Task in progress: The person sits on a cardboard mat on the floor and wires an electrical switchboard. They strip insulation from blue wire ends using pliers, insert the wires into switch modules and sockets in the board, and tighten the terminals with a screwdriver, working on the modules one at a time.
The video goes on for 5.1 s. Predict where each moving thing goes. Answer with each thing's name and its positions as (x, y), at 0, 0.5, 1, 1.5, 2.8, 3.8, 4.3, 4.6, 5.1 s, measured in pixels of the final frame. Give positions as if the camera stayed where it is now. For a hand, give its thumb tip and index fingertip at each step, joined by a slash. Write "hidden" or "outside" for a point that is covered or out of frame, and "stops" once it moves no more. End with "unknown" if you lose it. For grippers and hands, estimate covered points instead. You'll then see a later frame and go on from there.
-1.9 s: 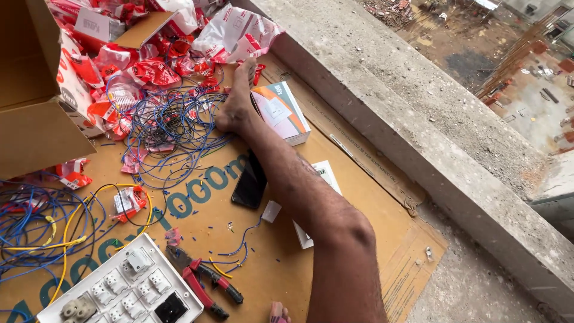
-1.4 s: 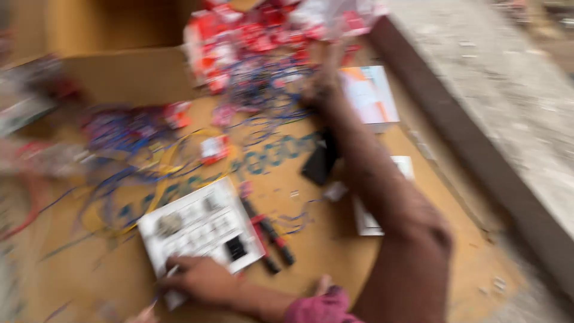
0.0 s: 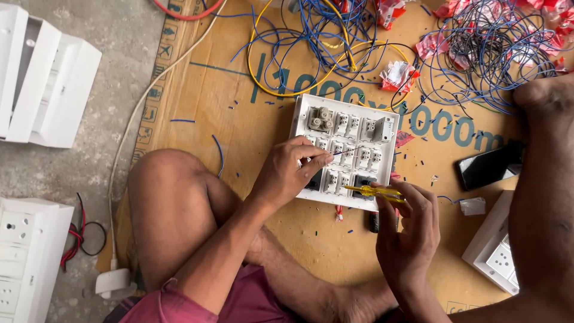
yellow screwdriver: (375, 191) (355, 188) (350, 190) (346, 183) (350, 180) (348, 184) (370, 182) (365, 184) (367, 188)
right hand: (380, 197)/(395, 180) (356, 190)/(366, 176) (353, 194)/(359, 179) (353, 192)/(354, 175) (359, 190)/(361, 167) (352, 190)/(351, 173) (377, 187)/(382, 169) (369, 189)/(370, 174) (373, 194)/(373, 177)

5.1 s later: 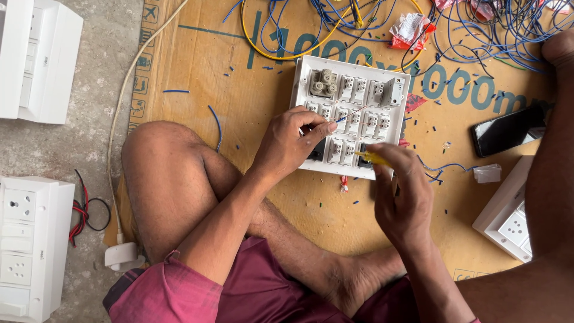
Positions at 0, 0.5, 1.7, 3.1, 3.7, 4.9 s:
short blue wire with stripped ends: (338, 121) (338, 120) (337, 121) (336, 122) (336, 124) (323, 137)
left hand: (334, 126)/(325, 129) (335, 127)/(325, 127) (334, 126)/(324, 128) (333, 129)/(324, 130) (333, 129)/(324, 130) (330, 139)/(325, 134)
right hand: (380, 164)/(380, 145) (367, 153)/(376, 129) (370, 155)/(368, 127) (373, 159)/(379, 129) (383, 155)/(387, 128) (381, 160)/(385, 145)

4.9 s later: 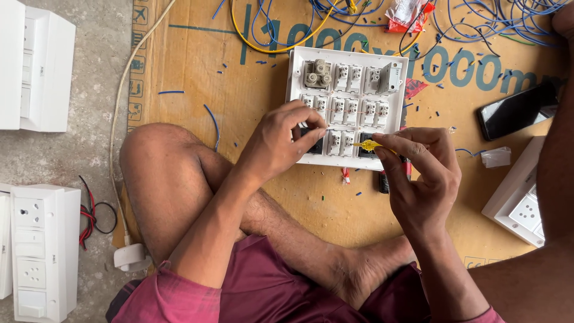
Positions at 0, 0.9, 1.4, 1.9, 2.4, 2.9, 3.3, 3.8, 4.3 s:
short blue wire with stripped ends: (317, 128) (307, 139) (307, 138) (312, 138) (319, 139) stops
left hand: (325, 130)/(321, 125) (306, 141)/(299, 137) (309, 140)/(303, 135) (311, 142)/(303, 140) (316, 142)/(313, 141) (310, 137)/(312, 137) (321, 138)/(318, 133) (322, 141)/(321, 134) (326, 141)/(322, 134)
right hand: (379, 150)/(381, 134) (387, 142)/(388, 136) (387, 141)/(388, 135) (385, 141)/(387, 132) (385, 141)/(387, 132) (386, 140)/(388, 132) (384, 140)/(386, 132) stops

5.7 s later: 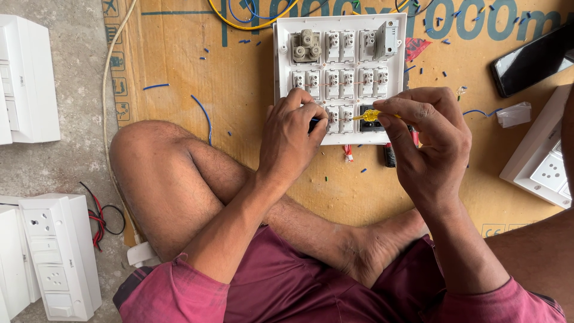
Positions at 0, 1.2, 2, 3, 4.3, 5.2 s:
short blue wire with stripped ends: (315, 120) (303, 91) stops
left hand: (327, 124)/(321, 123) (331, 118)/(325, 112) (330, 122)/(328, 117) stops
right hand: (381, 114)/(382, 108) (377, 117)/(377, 110) (384, 115)/(385, 80) (361, 123)/(365, 82) (366, 120)/(376, 95) (360, 123)/(379, 108)

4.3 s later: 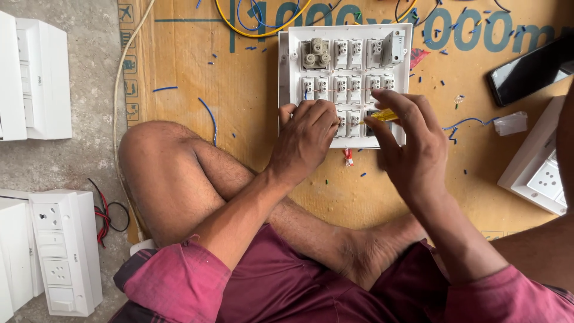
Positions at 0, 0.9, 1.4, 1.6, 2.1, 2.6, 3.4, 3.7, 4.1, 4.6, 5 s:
yellow screwdriver: (381, 116) (380, 119) (392, 118) (380, 118) (357, 121) (361, 123) (358, 124) (372, 120) (360, 125) stops
right hand: (372, 121)/(383, 96) (365, 124)/(385, 109) (372, 119)/(407, 97) (362, 119)/(393, 96) (357, 134)/(357, 97) (350, 130)/(347, 103) (345, 127)/(348, 98) (355, 124)/(362, 106) (349, 127)/(364, 110) (347, 128)/(370, 109) (354, 132)/(366, 106)

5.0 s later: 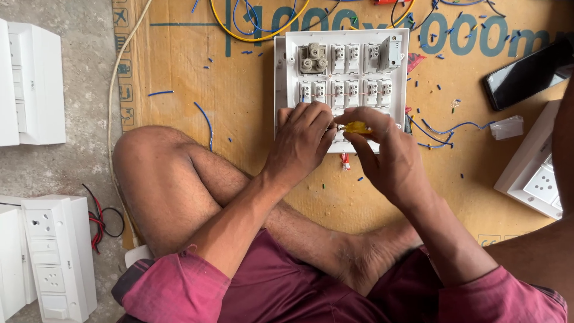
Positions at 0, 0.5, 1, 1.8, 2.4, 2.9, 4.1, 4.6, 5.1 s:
yellow screwdriver: (356, 127) (388, 115) (407, 132) (403, 131) (406, 127) (391, 130) (344, 219) stops
short blue wire with stripped ends: (305, 100) (304, 100) (321, 124) (332, 121) (319, 111) (326, 112) (335, 116) (325, 113) (325, 113)
short blue wire piece: (430, 136) (430, 136) (430, 136) (430, 136) (430, 136) (430, 136) (430, 136) (409, 164) (382, 199)
left hand: (335, 131)/(330, 125) (336, 132)/(330, 125) (303, 122)/(319, 115) (323, 122)/(327, 114) (321, 116)/(322, 106) (326, 116)/(314, 110) (336, 120)/(327, 117) (257, 73)/(255, 68) (370, 200)/(379, 180)
right hand: (348, 137)/(359, 112) (359, 120)/(394, 107) (393, 132)/(402, 114) (386, 134)/(390, 120) (390, 133)/(393, 122) (376, 139)/(383, 126) (453, 122)/(463, 106) (505, 98)/(504, 87) (398, 202)/(391, 192)

